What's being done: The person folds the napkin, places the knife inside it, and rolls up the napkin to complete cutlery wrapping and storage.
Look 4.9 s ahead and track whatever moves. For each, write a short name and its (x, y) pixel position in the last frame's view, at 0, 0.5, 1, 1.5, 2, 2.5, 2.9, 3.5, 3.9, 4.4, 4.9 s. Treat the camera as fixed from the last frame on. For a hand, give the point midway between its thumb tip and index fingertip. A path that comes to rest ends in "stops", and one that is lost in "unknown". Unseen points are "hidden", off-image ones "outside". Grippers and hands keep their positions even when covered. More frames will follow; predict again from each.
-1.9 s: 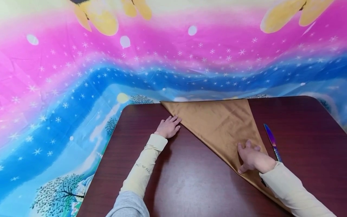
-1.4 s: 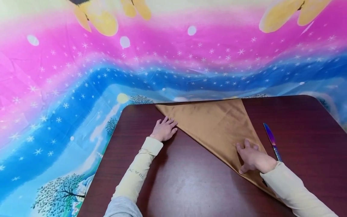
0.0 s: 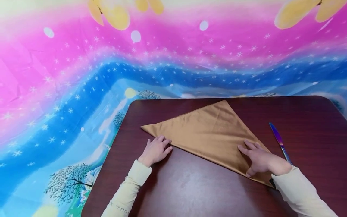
gold satin napkin: (214, 133) (208, 139) (208, 140) (207, 142) (207, 143) (205, 143) (205, 144) (206, 147) stops
left hand: (173, 145) (168, 157) (173, 147) (170, 151) (158, 146) (153, 148) (157, 153) (158, 157) stops
right hand: (244, 162) (238, 160) (237, 160) (237, 161) (234, 158) (245, 162) (247, 164) (251, 162) (256, 160) (280, 152) unknown

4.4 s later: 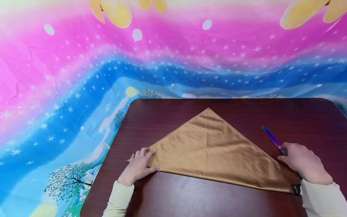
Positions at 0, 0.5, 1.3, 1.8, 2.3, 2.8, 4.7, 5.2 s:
iridescent table knife: (282, 151) (283, 152) (283, 153) (289, 149) (281, 142) (262, 141) (226, 160) (219, 165)
left hand: (158, 160) (160, 160) (161, 160) (162, 159) stops

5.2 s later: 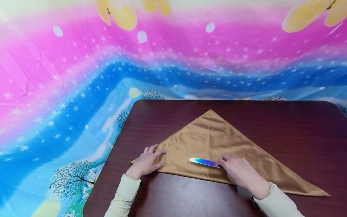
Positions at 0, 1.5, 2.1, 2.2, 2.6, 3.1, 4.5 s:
iridescent table knife: (221, 166) (214, 173) stops
right hand: (227, 167) (220, 175) (221, 176) (220, 176) (220, 175) (225, 175) (251, 169)

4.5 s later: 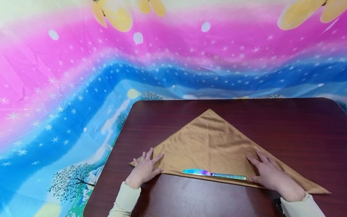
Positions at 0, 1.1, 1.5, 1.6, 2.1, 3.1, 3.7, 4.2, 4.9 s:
gold satin napkin: (210, 149) (215, 144) (217, 141) (217, 139) stops
iridescent table knife: (214, 175) (220, 167) (222, 163) (222, 161) stops
left hand: (165, 162) (171, 155) (173, 151) (173, 150) (171, 148) (145, 150) (146, 154) (147, 151) (149, 141)
right hand: (251, 168) (258, 163) (259, 159) (259, 158) (258, 156) stops

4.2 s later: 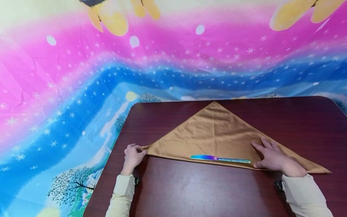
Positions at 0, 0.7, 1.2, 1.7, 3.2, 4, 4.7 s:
left hand: (146, 153) (148, 143) (147, 143) (145, 141) (156, 131) (171, 126) (181, 122)

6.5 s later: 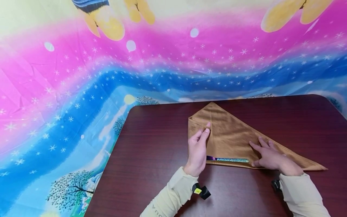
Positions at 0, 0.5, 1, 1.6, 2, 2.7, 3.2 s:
left hand: (212, 127) (221, 132) (231, 138) (239, 145) (242, 149) (246, 154) (247, 157)

